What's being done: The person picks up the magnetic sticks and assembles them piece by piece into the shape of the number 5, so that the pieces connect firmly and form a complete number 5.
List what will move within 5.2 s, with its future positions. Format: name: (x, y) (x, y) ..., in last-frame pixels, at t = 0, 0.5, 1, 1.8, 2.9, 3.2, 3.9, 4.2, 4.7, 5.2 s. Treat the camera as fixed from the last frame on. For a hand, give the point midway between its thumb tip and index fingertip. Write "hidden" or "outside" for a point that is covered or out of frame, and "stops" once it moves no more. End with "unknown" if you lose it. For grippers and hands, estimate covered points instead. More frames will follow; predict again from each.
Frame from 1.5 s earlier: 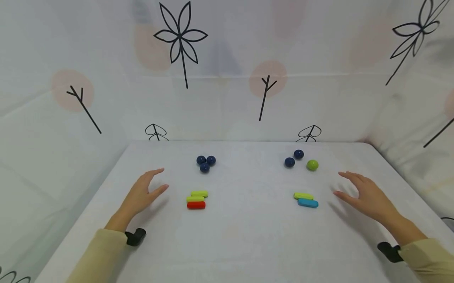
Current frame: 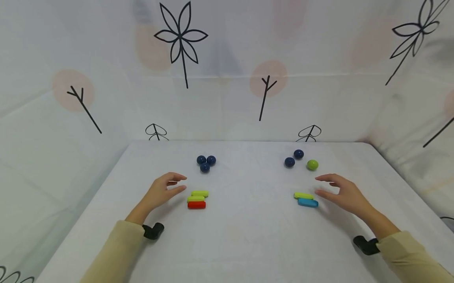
yellow-green magnetic stick: (199, 193) (199, 193) (199, 193) (204, 192) (228, 191) (234, 192) (245, 197) stops
left hand: (192, 184) (200, 188) (204, 191) (209, 191) (233, 192) (239, 193) (249, 197) (251, 198) stops
right hand: (323, 186) (321, 187) (317, 187) (312, 183) unknown

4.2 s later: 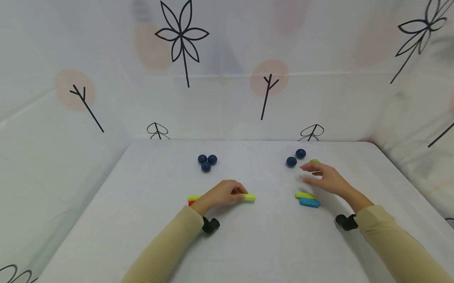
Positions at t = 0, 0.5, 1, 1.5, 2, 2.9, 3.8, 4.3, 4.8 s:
dark blue magnetic ball: (291, 162) (291, 162) (291, 162) (291, 162) (291, 163) (289, 169) (280, 179) (274, 187) (268, 194)
right hand: (309, 174) (307, 169) (306, 164) (301, 162) (300, 164) (297, 170) (288, 181) (281, 189) (275, 196)

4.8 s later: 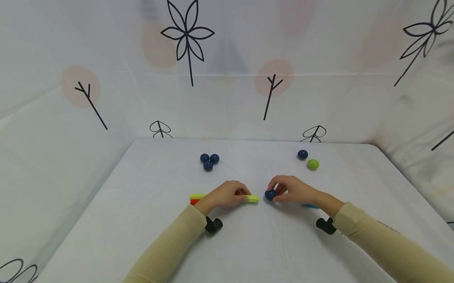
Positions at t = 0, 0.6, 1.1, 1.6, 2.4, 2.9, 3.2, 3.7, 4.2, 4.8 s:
left hand: (256, 199) (256, 199) (257, 199) (250, 194) (235, 185) (229, 179) (225, 177) (219, 172) (215, 167) (215, 163)
right hand: (277, 196) (273, 202) stops

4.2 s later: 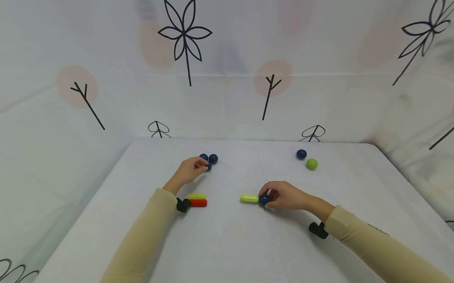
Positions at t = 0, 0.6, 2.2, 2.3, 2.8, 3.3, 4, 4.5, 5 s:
dark blue magnetic ball: (207, 167) (208, 165) (214, 172) (216, 173) (224, 182) (230, 192) (236, 199) stops
left hand: (214, 167) (213, 163) (221, 171) (223, 172) (231, 181) (237, 192) (243, 199) stops

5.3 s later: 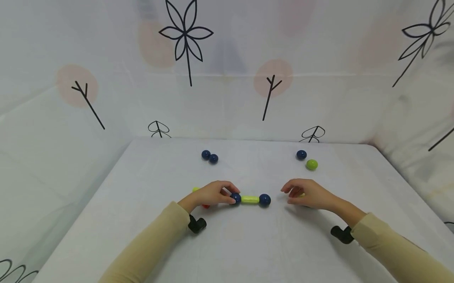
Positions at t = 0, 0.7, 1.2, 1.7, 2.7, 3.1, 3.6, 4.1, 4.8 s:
light blue magnetic stick: hidden (311, 206) (310, 204) (310, 208) (295, 208) (285, 209) (273, 211) (257, 212) (243, 212)
right hand: (292, 198) (305, 200) (313, 203) (313, 207) (297, 209) (288, 209) (277, 210) (261, 209) (247, 207)

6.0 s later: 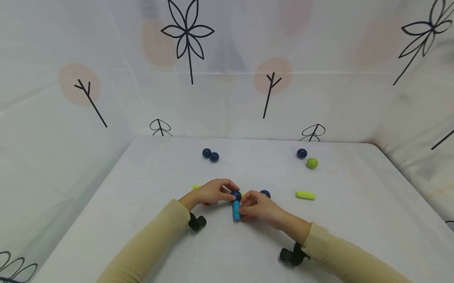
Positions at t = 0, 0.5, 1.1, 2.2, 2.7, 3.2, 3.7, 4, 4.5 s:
yellow-green magnetic stick: (243, 195) (243, 195) (252, 197) (253, 193) stops
green magnetic ball: (312, 164) (312, 164) (312, 164) (312, 164) (312, 164) (312, 164) (311, 166) (307, 168) (303, 171)
right hand: (247, 207) (268, 195) (292, 184) (315, 171) (321, 165) (324, 162) (319, 165) (315, 167) (310, 170)

